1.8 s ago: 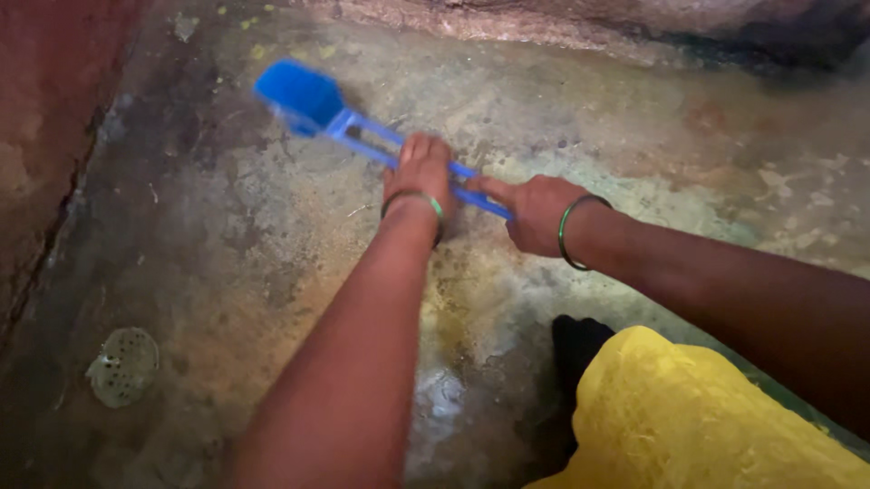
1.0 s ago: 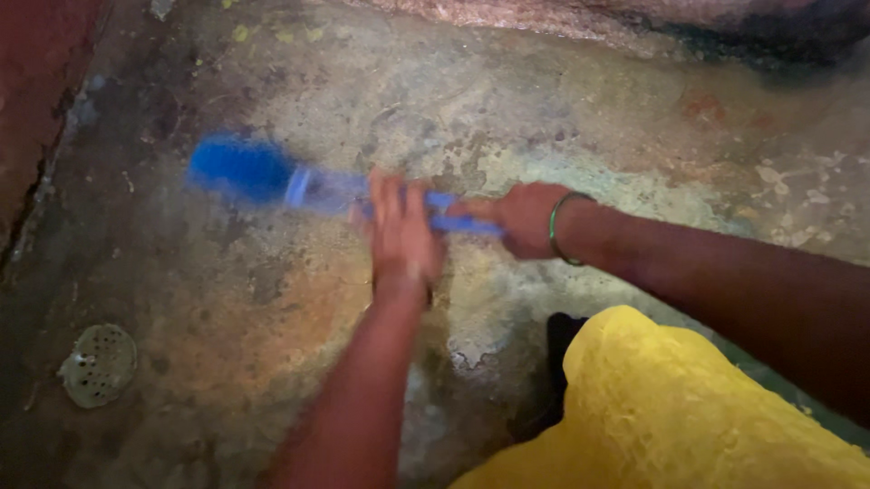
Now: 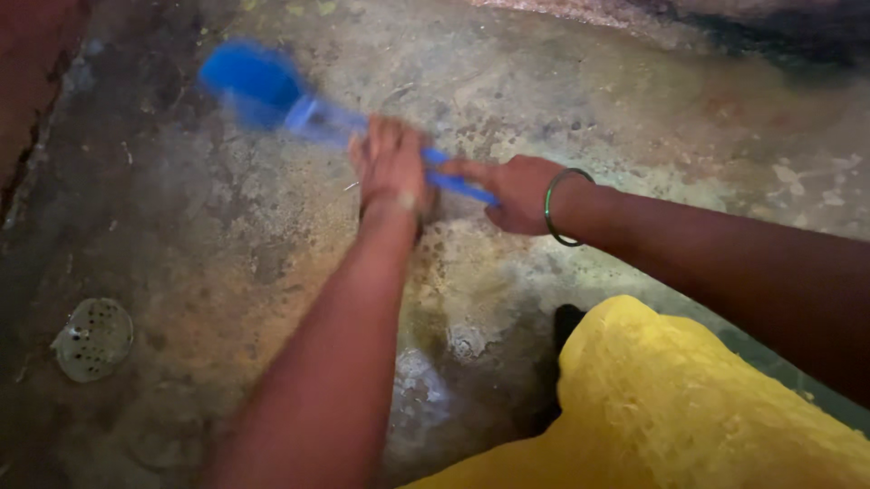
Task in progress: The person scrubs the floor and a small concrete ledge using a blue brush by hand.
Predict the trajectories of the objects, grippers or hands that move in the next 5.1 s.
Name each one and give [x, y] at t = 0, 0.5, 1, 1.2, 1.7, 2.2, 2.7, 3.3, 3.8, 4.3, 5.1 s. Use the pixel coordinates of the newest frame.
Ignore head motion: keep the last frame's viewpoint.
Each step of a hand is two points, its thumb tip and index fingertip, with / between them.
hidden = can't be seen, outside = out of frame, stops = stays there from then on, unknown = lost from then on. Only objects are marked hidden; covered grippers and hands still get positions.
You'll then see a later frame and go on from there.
blue long-handled scrub brush: [348, 132] [301, 282] [335, 117] [329, 104] [269, 246] [310, 138] [272, 207] [209, 239] [276, 74] [417, 101] [485, 93]
left hand: [419, 183]/[423, 146] [397, 296]/[389, 255] [409, 155]/[401, 116] [394, 147]/[397, 123] [374, 274]/[348, 242] [377, 185]/[375, 155] [351, 190]/[323, 175] [302, 254]/[284, 213] [363, 119]/[356, 75] [506, 169]/[488, 134] [548, 168]/[550, 116]
right hand: [498, 215]/[445, 169] [496, 293]/[415, 289] [481, 214]/[441, 159] [476, 223]/[439, 162] [475, 283]/[393, 264] [462, 243]/[401, 186] [443, 214]/[369, 201] [386, 249]/[295, 231] [413, 158]/[356, 99] [542, 240]/[501, 167] [630, 218]/[578, 150]

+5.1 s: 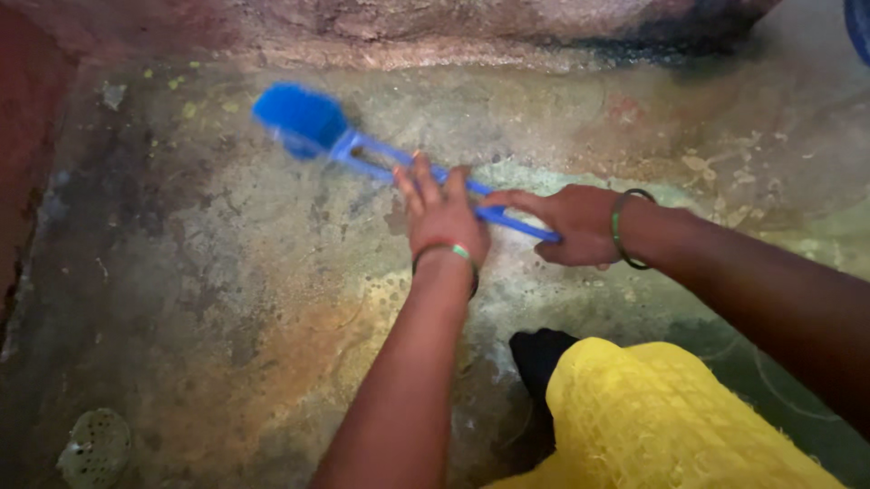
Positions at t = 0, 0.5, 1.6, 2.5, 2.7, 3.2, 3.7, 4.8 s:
blue long-handled scrub brush: [390, 164] [320, 337] [334, 257] [332, 255] [365, 169] [297, 417] [334, 181] [235, 273]
left hand: [468, 218]/[460, 170] [415, 353]/[385, 302] [440, 270]/[408, 233] [418, 285]/[408, 232] [444, 228]/[440, 190] [402, 390]/[368, 362] [408, 226]/[398, 197] [315, 289]/[316, 255]
right hand: [544, 255]/[484, 200] [505, 375]/[420, 348] [515, 285]/[434, 280] [506, 283]/[432, 280] [501, 261]/[455, 217] [471, 376]/[397, 372] [476, 275]/[429, 234] [367, 283]/[331, 260]

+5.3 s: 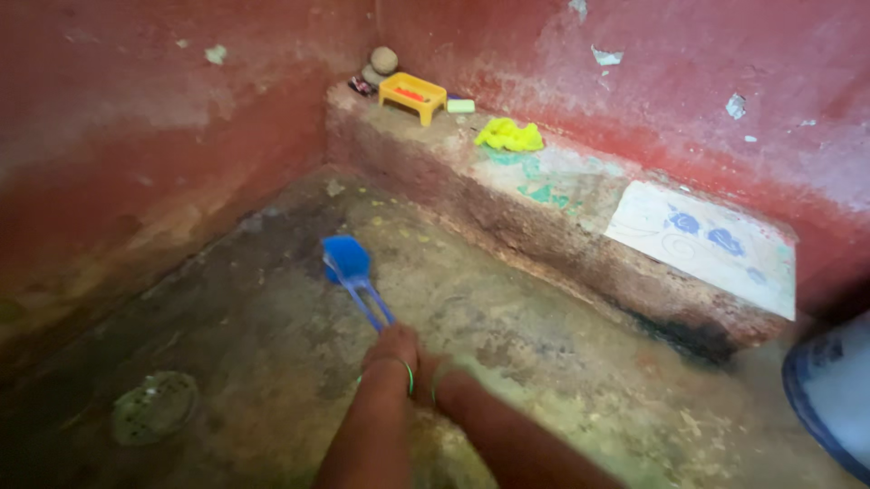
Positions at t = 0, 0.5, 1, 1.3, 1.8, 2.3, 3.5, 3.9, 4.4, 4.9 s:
blue long-handled scrub brush: [377, 311] [501, 341] [402, 393] [494, 368] [398, 395] [437, 324] [386, 382] [387, 374] [446, 327] [357, 414]
left hand: [407, 331]/[402, 337] [479, 414]/[471, 411] [439, 425]/[458, 432] [516, 405]/[504, 415] [427, 429]/[443, 436] [444, 360]/[452, 369] [405, 403]/[421, 408] [402, 399]/[417, 400] [447, 349]/[465, 363] [384, 429]/[397, 429]
right hand: [412, 401]/[391, 359] [518, 423]/[511, 378] outside/[440, 443] [486, 464]/[509, 419] outside/[444, 447] [447, 421]/[455, 375] [479, 486]/[475, 465] [467, 471]/[460, 452] [479, 442]/[477, 422] outside/[454, 477]

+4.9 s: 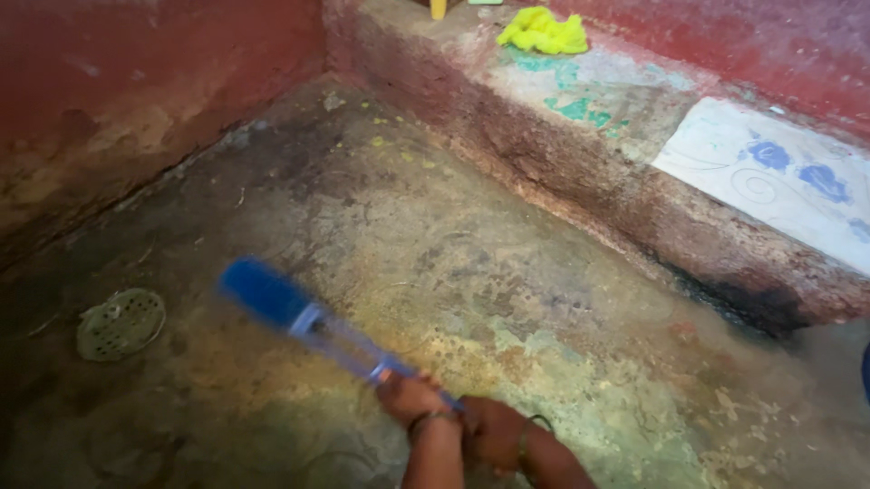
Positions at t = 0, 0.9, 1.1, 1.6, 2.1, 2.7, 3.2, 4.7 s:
blue long-handled scrub brush: [353, 353] [416, 298] [411, 287] [403, 288] [314, 347] [317, 331] [445, 241] [412, 351]
left hand: [383, 370]/[397, 371] [425, 320]/[443, 326] [420, 311]/[444, 324] [418, 307]/[446, 322] [347, 362]/[367, 363] [378, 334]/[400, 337] [445, 271]/[459, 282] [467, 372]/[486, 372]
right hand: [448, 449]/[451, 427] [485, 422]/[480, 401] [452, 405]/[457, 392] [456, 409]/[458, 396] [396, 401]/[400, 386] [400, 379]/[401, 361] [441, 344]/[442, 337] [471, 456]/[479, 441]

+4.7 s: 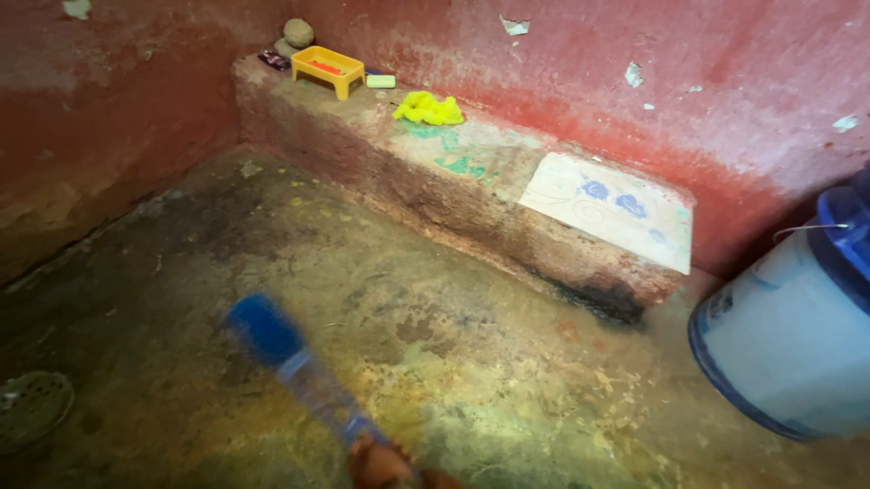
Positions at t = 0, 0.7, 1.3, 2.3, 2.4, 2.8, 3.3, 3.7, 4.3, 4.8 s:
blue long-handled scrub brush: [330, 402] [344, 374] [386, 325] [300, 328] [214, 365] [330, 324] [185, 381] [347, 299] [307, 307] [233, 345]
left hand: [388, 414]/[406, 411] [357, 417]/[374, 417] [384, 357]/[399, 364] [314, 361]/[327, 374] [257, 393]/[272, 398] [344, 361]/[355, 367] [237, 407]/[252, 409] [361, 343]/[361, 338] [328, 344]/[342, 347] [280, 378]/[287, 377]
right hand: outside/[404, 478] [390, 488]/[399, 474] [382, 442]/[394, 440] [312, 442]/[338, 413] [292, 468]/[313, 435] [356, 443]/[372, 414] [282, 464]/[290, 421] [350, 407]/[378, 391] [331, 399]/[348, 386] [307, 439]/[317, 390]

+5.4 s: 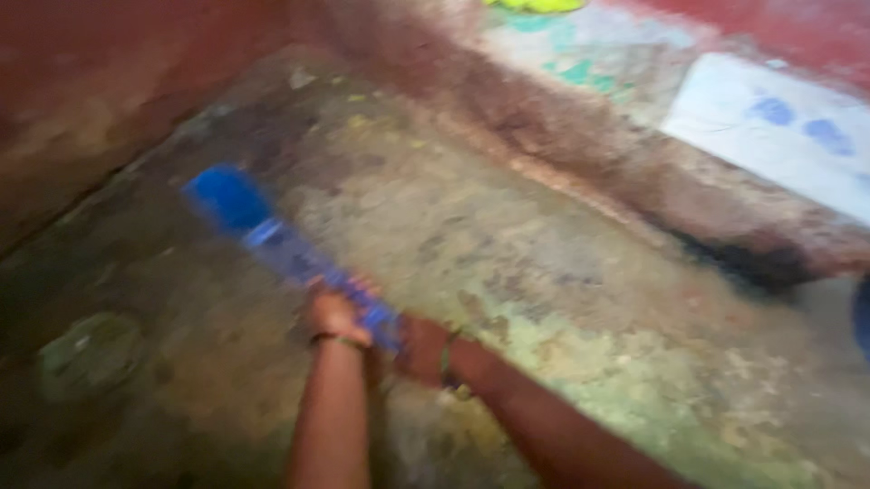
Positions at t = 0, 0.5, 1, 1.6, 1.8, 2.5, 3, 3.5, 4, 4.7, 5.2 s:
blue long-handled scrub brush: [300, 264] [424, 248] [402, 292] [341, 322] [424, 266] [376, 289] [449, 261] [410, 266] [389, 261] [421, 251] [410, 266]
left hand: [329, 277]/[352, 277] [428, 268]/[443, 280] [425, 304]/[443, 310] [354, 332]/[371, 332] [437, 280]/[453, 291] [398, 300]/[417, 308] [461, 265]/[496, 267] [428, 276]/[449, 280] [412, 284]/[407, 276] [442, 263]/[458, 273] [447, 286]/[437, 272]
right hand: [400, 357]/[399, 335] [458, 382]/[469, 364] [508, 406]/[500, 377] [454, 419]/[451, 383] [496, 389]/[500, 364] [480, 388]/[476, 358] [587, 346]/[583, 315] [521, 355]/[513, 327] [495, 365]/[493, 334] [525, 347]/[522, 326] [528, 346]/[516, 326]

